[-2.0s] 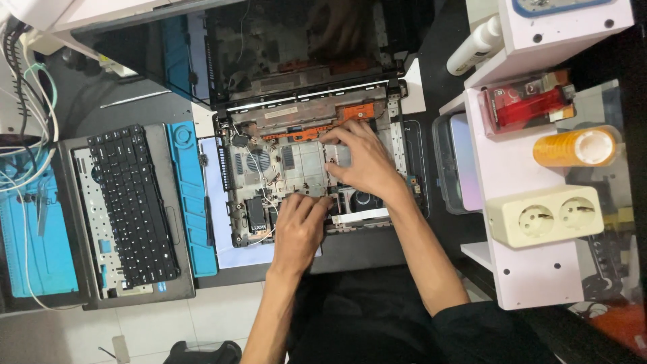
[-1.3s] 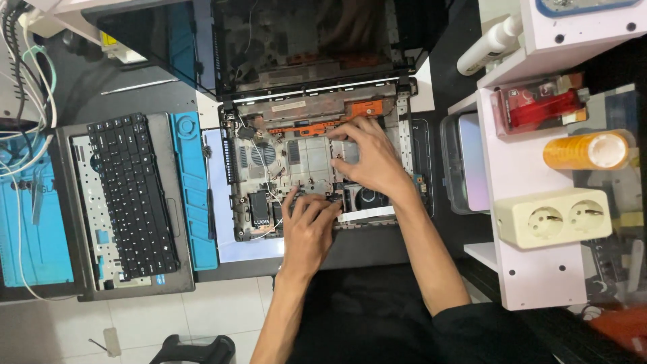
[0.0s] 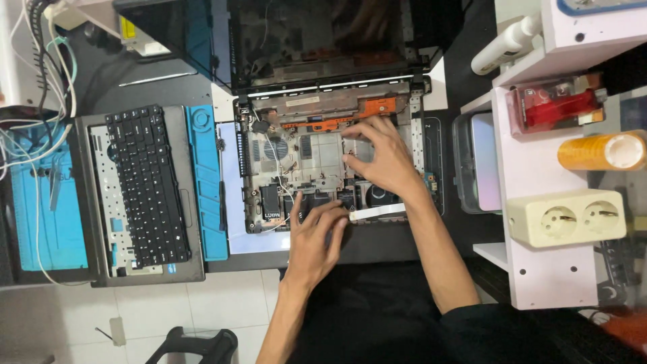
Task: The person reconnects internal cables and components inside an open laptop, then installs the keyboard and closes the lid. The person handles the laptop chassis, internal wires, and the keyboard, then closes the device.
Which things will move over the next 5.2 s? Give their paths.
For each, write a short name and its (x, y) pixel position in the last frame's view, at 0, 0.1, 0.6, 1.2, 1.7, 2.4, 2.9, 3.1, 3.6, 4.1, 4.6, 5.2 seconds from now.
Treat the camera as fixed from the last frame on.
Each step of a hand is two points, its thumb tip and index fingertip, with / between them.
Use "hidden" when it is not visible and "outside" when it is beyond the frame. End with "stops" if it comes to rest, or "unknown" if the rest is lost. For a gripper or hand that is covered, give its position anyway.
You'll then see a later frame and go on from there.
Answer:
thin white antenna wire: (279, 177) (279, 177) (279, 177) (279, 177) (325, 174) (332, 188) (328, 190) (331, 189) (333, 192) (332, 194) stops
left hand: (343, 222)/(344, 214) (329, 225)/(329, 222) (284, 218)/(278, 214) (295, 236)/(294, 234) (321, 225)/(313, 232) (230, 119)/(227, 116) (218, 113)/(223, 117) (218, 113)/(221, 117) (212, 117)/(214, 117) (211, 118)/(211, 115) (220, 116)/(216, 112) (224, 121)/(221, 111)
right hand: (346, 160)/(346, 136) (346, 160)/(346, 137) (345, 156)/(344, 137) (310, 163)/(309, 153) (263, 132)/(267, 131) (263, 124)/(259, 114) (257, 123)/(253, 111) (255, 121)/(252, 108) (253, 117)/(250, 108) (250, 124)/(244, 115) (254, 134)/(239, 118) (257, 139)/(239, 118)

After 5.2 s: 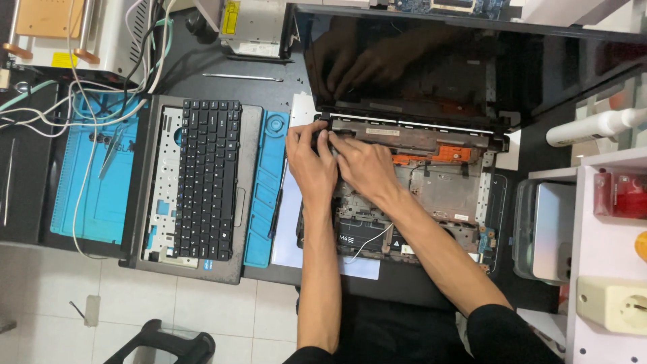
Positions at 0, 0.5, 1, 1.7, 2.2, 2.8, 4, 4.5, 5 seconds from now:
thin white antenna wire: (390, 225) (392, 225) (390, 225) (389, 224) (387, 221) (397, 213) (402, 207) (395, 221) (399, 221)
left hand: (324, 133)/(324, 123) (323, 132)/(323, 123) (322, 132)/(321, 124) (330, 150)/(337, 134) (330, 161)/(338, 132) (327, 167)/(332, 142) (325, 161)/(334, 141) (321, 167)/(332, 152) (324, 166)/(333, 152)
right hand: (340, 156)/(331, 133) (344, 156)/(335, 139) (349, 149)/(341, 135) (350, 146)/(344, 136) (352, 143)/(349, 143) (355, 149)/(349, 141) (360, 150)/(357, 139) (352, 143)/(349, 134) (352, 144)/(353, 138)

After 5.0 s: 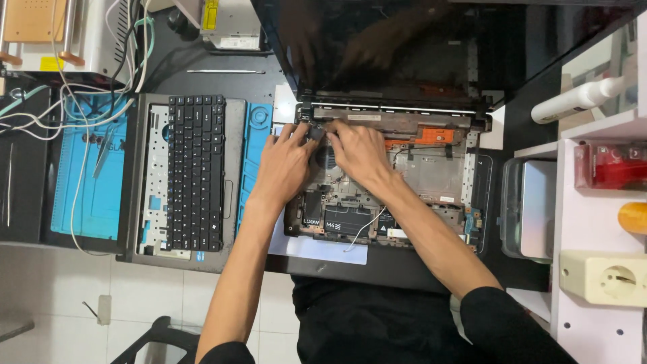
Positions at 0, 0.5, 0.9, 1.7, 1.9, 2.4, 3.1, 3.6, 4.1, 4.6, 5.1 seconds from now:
thin white antenna wire: (383, 209) (377, 207) (378, 202) (379, 205) (379, 203) (384, 206) (379, 211) (375, 214) (374, 169) (367, 173) (368, 179)
left hand: (305, 158)/(313, 144) (299, 156)/(311, 144) (298, 159)/(309, 143) (303, 151)/(317, 144) (302, 157)/(324, 141) (308, 164)/(331, 143) (321, 179)/(339, 146) (318, 181)/(347, 153) (317, 177)/(350, 155) stops
right hand: (331, 135)/(332, 129) (329, 136)/(332, 134) (332, 144)/(333, 139) (337, 148)/(339, 143) (338, 148)/(340, 146) (357, 159)/(357, 153) (357, 161)/(356, 158) (354, 167)/(355, 163) (358, 169)/(360, 165) (354, 177)/(352, 173) (356, 175)/(356, 170)

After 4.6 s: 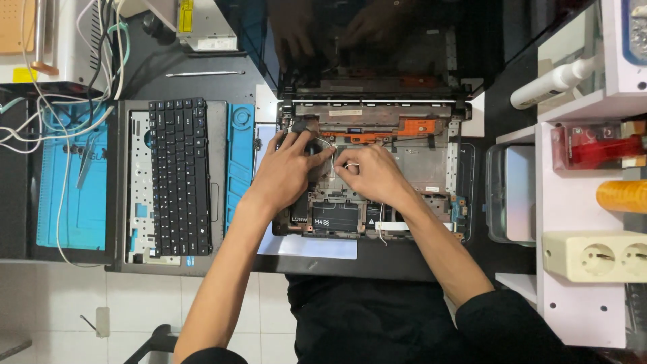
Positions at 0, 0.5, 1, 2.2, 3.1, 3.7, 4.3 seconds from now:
thin white antenna wire: (353, 165) (354, 170) (341, 174) (317, 184) (319, 181) (316, 190) (317, 191)
left hand: (302, 173)/(332, 149) (305, 175)/(333, 151) (317, 185)/(333, 163) (318, 180)/(322, 175) (315, 178)/(320, 173) (321, 177)/(326, 172) (314, 180)/(324, 172)
right hand: (339, 170)/(338, 166) (341, 167)/(341, 163) (342, 158)/(335, 151) stops

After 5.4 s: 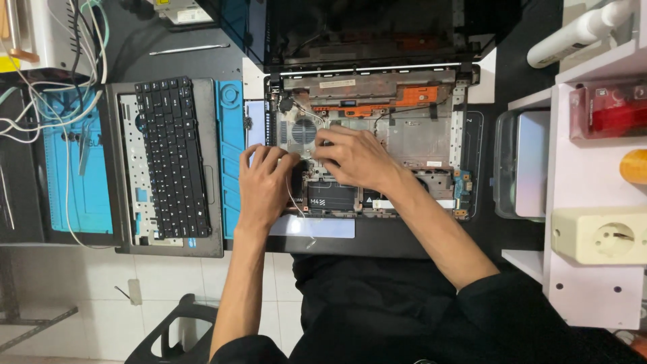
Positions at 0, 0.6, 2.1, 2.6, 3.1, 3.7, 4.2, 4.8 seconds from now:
thin white antenna wire: (293, 172) (297, 168) (293, 176) (300, 184) (296, 183) (296, 163) stops
left hand: (289, 170)/(296, 159) (282, 180)/(286, 171) (285, 183)/(283, 181) (300, 227)/(296, 204) (297, 212)/(294, 202) (280, 152)/(270, 139) (284, 152)/(283, 136) (290, 149)/(290, 134)

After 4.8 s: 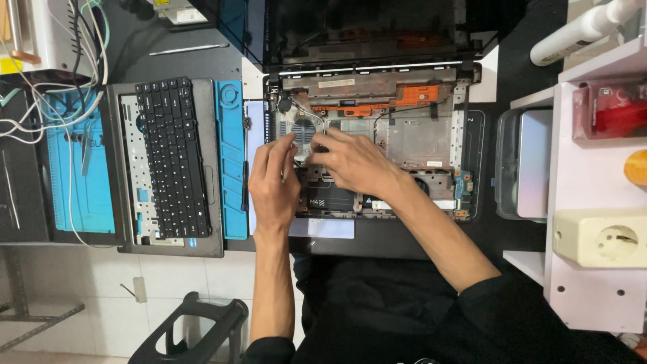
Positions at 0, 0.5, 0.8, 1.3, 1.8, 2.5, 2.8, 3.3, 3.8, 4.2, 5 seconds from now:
thin white antenna wire: (301, 165) (301, 163) (304, 164) (309, 163) (311, 159) (313, 158) (315, 159) (315, 163) (312, 176) (313, 176) (308, 181)
left hand: (290, 149)/(290, 134) (290, 153)/(289, 137) (295, 153)/(296, 136) (296, 148)/(293, 129) (299, 145)/(299, 130) (300, 160)/(298, 144) (306, 165)/(304, 147) (309, 165)/(305, 145) (286, 158)/(289, 148) (280, 163)/(287, 147) (300, 171)/(306, 158)
right hand: (333, 162)/(314, 162) (333, 167)/(317, 161) (325, 181)/(317, 162) (332, 190)/(321, 171) (333, 184)/(327, 177) (335, 191)/(329, 176) (333, 182)/(329, 175) (338, 194)/(336, 191) (360, 214)/(341, 204) (349, 228)/(353, 227) (356, 252)/(363, 244)

